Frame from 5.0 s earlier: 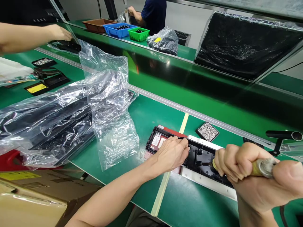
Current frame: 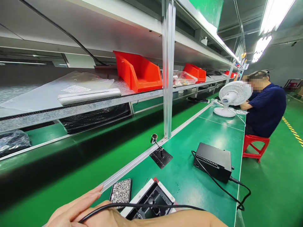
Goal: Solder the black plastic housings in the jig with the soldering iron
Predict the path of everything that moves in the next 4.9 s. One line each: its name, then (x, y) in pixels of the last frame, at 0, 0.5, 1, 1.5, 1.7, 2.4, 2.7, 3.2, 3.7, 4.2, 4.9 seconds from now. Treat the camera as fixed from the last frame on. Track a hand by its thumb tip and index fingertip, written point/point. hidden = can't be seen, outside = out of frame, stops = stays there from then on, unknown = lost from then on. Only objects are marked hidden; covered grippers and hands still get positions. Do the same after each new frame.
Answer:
yellow-handled soldering iron: (121, 211) (104, 226) outside outside outside outside outside outside outside outside outside

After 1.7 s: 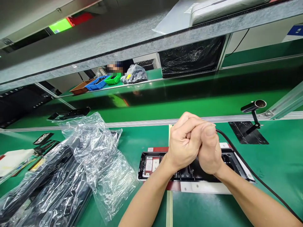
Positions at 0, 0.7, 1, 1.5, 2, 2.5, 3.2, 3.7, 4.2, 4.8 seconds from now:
yellow-handled soldering iron: (195, 146) (194, 144) (194, 144) (194, 144) (194, 145) (194, 145) (194, 145) (194, 144) (194, 144) (193, 138)
right hand: (206, 127)/(190, 143) (204, 129)/(192, 145) (205, 128)/(193, 145) (205, 127)/(194, 147) (205, 126)/(196, 146) (205, 127)/(196, 147) (203, 127)/(196, 149) (202, 126)/(193, 145) (204, 126)/(199, 148) (205, 128)/(193, 149)

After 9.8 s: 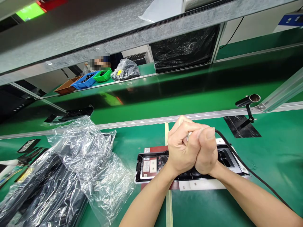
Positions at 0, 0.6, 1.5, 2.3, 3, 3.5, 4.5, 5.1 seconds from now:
left hand: (203, 130)/(210, 134) (202, 130)/(210, 134) (205, 130)/(209, 135) (205, 130)/(211, 136) (205, 131)/(208, 137) (205, 130)/(210, 136) (207, 131)/(212, 137) (210, 131)/(212, 138)

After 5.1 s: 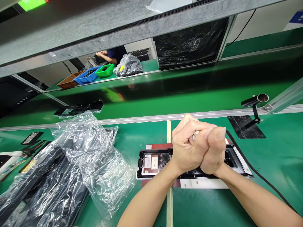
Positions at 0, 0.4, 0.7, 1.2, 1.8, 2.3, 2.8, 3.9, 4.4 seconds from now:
yellow-handled soldering iron: (195, 137) (195, 137) (195, 137) (196, 135) (203, 135) (204, 139) (209, 140) stops
left hand: (216, 130)/(217, 137) (215, 130)/(217, 137) (217, 130)/(216, 137) (213, 129)/(217, 135) (204, 135)/(217, 107) (188, 154)/(189, 155) (191, 159)/(192, 158) stops
right hand: (209, 129)/(201, 150) (210, 128)/(201, 150) (210, 128)/(201, 150) (210, 129)/(200, 149) (214, 121)/(206, 143) (230, 113)/(212, 140) (234, 111)/(218, 140) (233, 114)/(220, 141) (232, 113)/(220, 141)

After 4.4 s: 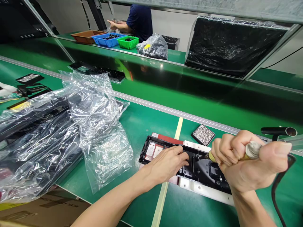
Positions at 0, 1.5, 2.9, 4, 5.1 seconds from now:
right hand: (282, 137)/(241, 158) (277, 139)/(239, 159) (275, 140)/(238, 159) (277, 141)/(237, 160) (273, 137)/(236, 159)

